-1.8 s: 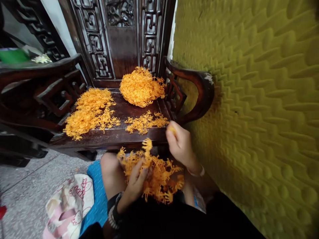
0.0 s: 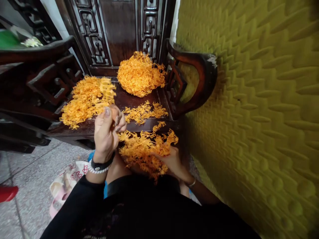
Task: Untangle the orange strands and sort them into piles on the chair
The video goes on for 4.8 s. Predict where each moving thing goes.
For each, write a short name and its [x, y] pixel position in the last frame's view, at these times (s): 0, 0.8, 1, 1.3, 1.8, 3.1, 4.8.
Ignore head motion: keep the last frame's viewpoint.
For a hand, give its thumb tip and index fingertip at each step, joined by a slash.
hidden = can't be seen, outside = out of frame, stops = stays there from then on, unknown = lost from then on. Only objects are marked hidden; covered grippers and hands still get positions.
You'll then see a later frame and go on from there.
loose tangled clump of orange strands: [146, 153] [146, 158] [147, 161] [147, 161] [147, 161] [152, 153] [149, 146]
small orange sprig: [106, 100] [130, 135] [140, 136] [141, 139] [133, 139] hidden hidden
small orange strand tip: hidden [142, 126] [155, 134] [153, 129] [155, 104] hidden hidden
left hand: [110, 107]/[116, 123] [134, 138]/[139, 145] [143, 139]/[149, 144] [146, 140]/[145, 149] [136, 141]/[138, 149] [105, 107]/[110, 99] unknown
right hand: [152, 151]/[160, 153] [152, 172]/[154, 155] [169, 147]/[166, 144] [148, 131]/[150, 138] [157, 105]/[155, 108] [155, 154]/[151, 166] [161, 149]/[161, 158]

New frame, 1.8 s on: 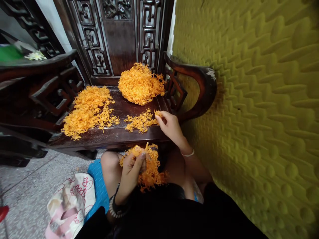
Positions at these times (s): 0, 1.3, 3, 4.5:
loose tangled clump of orange strands: [151, 173] [156, 164] [151, 155] [149, 153]
left hand: [142, 153]/[144, 162] [112, 121]/[117, 113] unknown
right hand: [159, 116]/[157, 119] [162, 167]/[157, 179] [164, 158]/[163, 168] [156, 167]/[161, 172]

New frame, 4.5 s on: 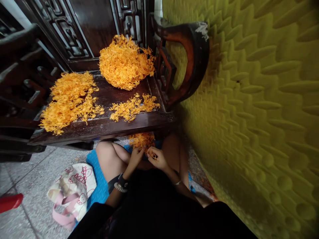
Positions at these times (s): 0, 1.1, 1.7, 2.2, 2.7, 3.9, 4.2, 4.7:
loose tangled clump of orange strands: [142, 140] [143, 149] [143, 147] [147, 151] [146, 145] [141, 145] [140, 145] [138, 143]
short orange strand bits: [154, 156] hidden hidden [164, 153] [158, 161] [158, 217] hidden hidden
left hand: [145, 145]/[144, 152] [121, 145]/[119, 155] [145, 101]/[145, 99] unknown
right hand: [147, 153]/[152, 157] [150, 161]/[155, 168] [154, 155]/[151, 157] [159, 148]/[157, 151] [150, 154]/[148, 157] [146, 184]/[140, 182] [147, 144]/[141, 145] [137, 155]/[142, 154]

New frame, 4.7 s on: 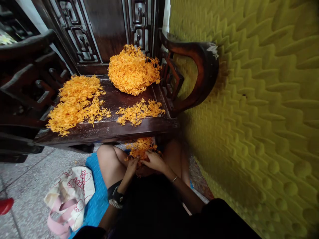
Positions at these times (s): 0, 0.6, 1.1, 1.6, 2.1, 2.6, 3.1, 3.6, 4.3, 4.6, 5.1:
loose tangled clump of orange strands: [142, 148] [145, 157] [150, 157] [147, 154] [146, 157] [144, 159] [144, 158] [141, 158] [138, 160] [138, 158] [136, 157]
short orange strand bits: hidden hidden [163, 114] [153, 103] [151, 105] hidden hidden hidden hidden hidden hidden
small orange strand piece: hidden hidden hidden hidden hidden hidden [153, 146] [185, 120] [150, 112] [154, 105] hidden
left hand: [142, 155]/[141, 162] [148, 158]/[150, 161] [145, 152]/[144, 160] [150, 163]/[149, 171] [140, 170]/[141, 171] [136, 159]/[137, 159] [132, 157]/[132, 159] unknown
right hand: [140, 160]/[144, 159] [155, 148]/[155, 158] [169, 120]/[161, 118] [149, 101]/[152, 104] [150, 102]/[149, 104] [143, 160]/[141, 155] [154, 147]/[154, 149] [184, 124]/[185, 123] [150, 110]/[145, 107] [157, 102]/[151, 102] [130, 160]/[125, 157]

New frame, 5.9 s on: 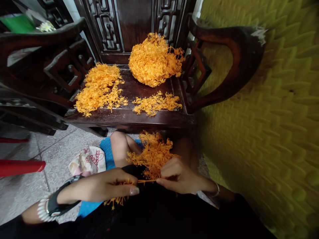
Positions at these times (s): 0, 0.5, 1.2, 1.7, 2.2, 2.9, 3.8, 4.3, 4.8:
loose tangled clump of orange strands: [154, 155] [154, 155] [156, 161] [158, 158] [165, 161] [165, 161] [165, 161] [165, 161] [161, 152]
branched orange strand: [122, 193] [122, 198] [144, 130] [31, 125] [148, 135] [157, 134] [117, 118] [154, 121] [125, 95]
left hand: [137, 190]/[124, 197] [132, 202]/[124, 212] [142, 135]/[142, 130] [48, 126]/[62, 132] [148, 136]/[147, 147] [161, 132]/[157, 136] [122, 112]/[123, 98] [166, 118]/[162, 129] [120, 92]/[130, 102]
right hand: [157, 181]/[175, 184] [165, 190]/[182, 189] [144, 147]/[143, 151] [163, 145]/[163, 156] [156, 136]/[158, 144] [167, 132]/[166, 143] [174, 138]/[184, 152] [169, 136]/[178, 151] [164, 147]/[170, 165]

